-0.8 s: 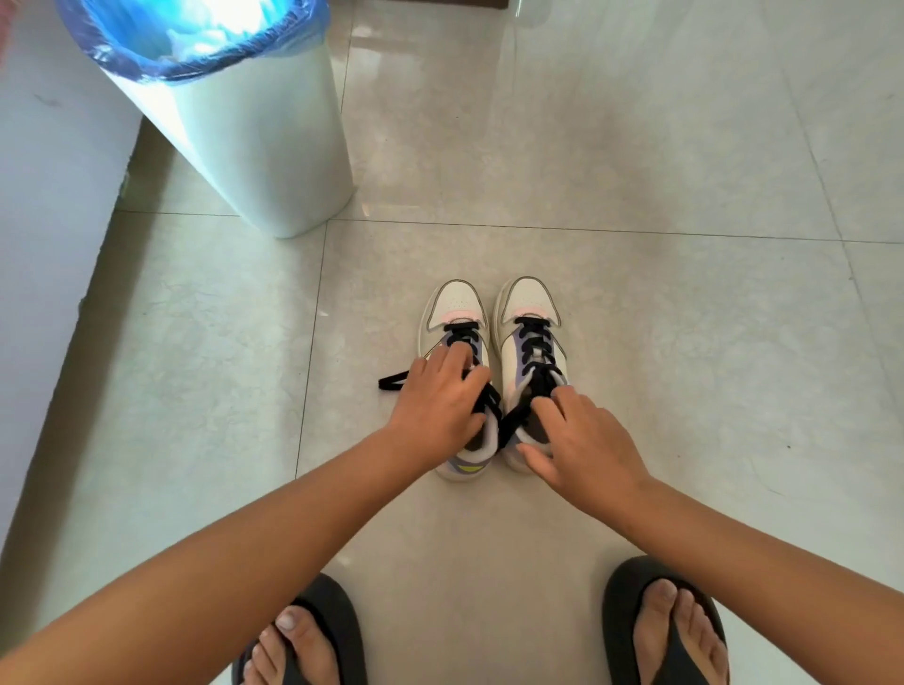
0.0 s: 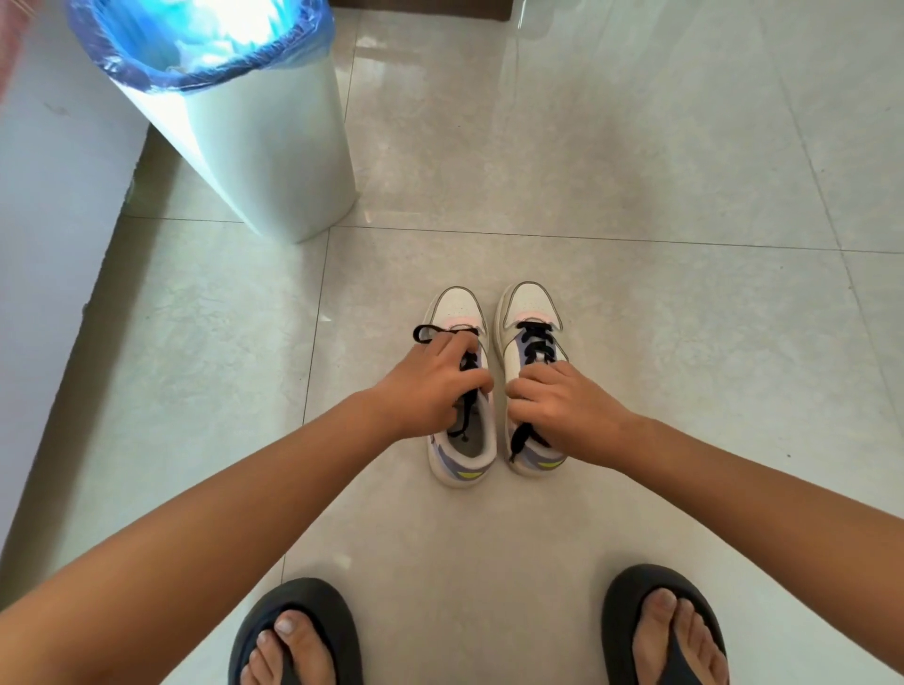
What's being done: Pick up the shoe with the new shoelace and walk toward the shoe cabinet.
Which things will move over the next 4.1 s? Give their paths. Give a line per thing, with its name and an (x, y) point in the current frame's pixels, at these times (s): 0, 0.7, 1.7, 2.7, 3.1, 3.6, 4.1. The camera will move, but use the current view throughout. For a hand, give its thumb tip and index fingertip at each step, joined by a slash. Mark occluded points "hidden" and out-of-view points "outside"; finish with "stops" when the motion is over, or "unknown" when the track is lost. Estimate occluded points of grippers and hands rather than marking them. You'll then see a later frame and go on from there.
left hand: (453, 393)/(485, 378) (444, 442)/(452, 435) (489, 336)/(485, 329) unknown
right hand: (539, 410)/(526, 417) (531, 463)/(508, 412) (509, 465)/(514, 432) unknown

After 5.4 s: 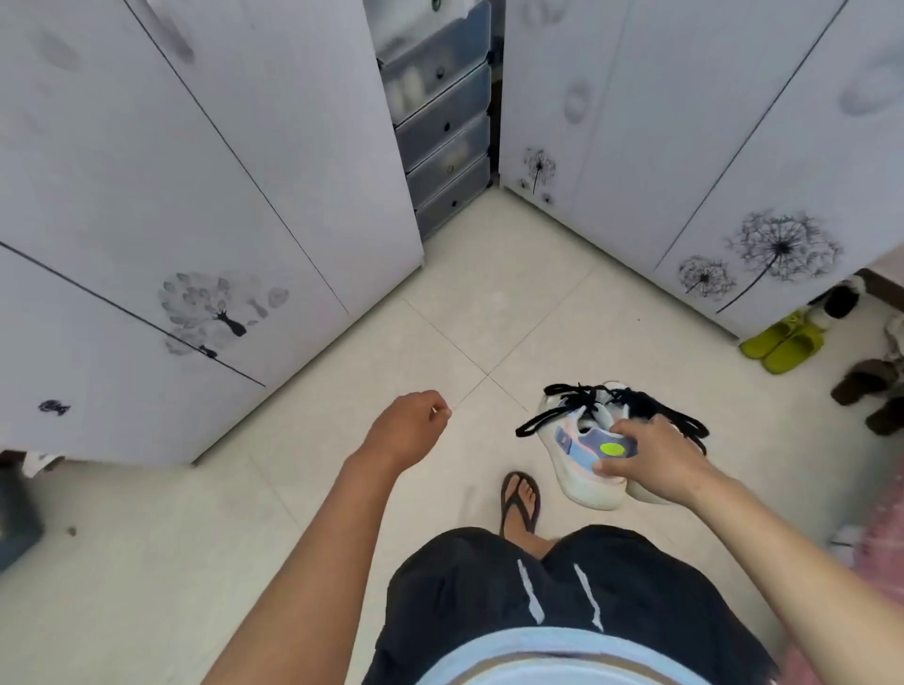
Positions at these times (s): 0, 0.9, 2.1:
pair of white sneakers with black laces: (607, 441) (566, 80) hidden
left hand: (444, 404)/(446, 413) (469, 87)/(472, 98) (465, 224)/(466, 205)
right hand: (592, 461)/(600, 434) (567, 83)/(566, 81) unknown

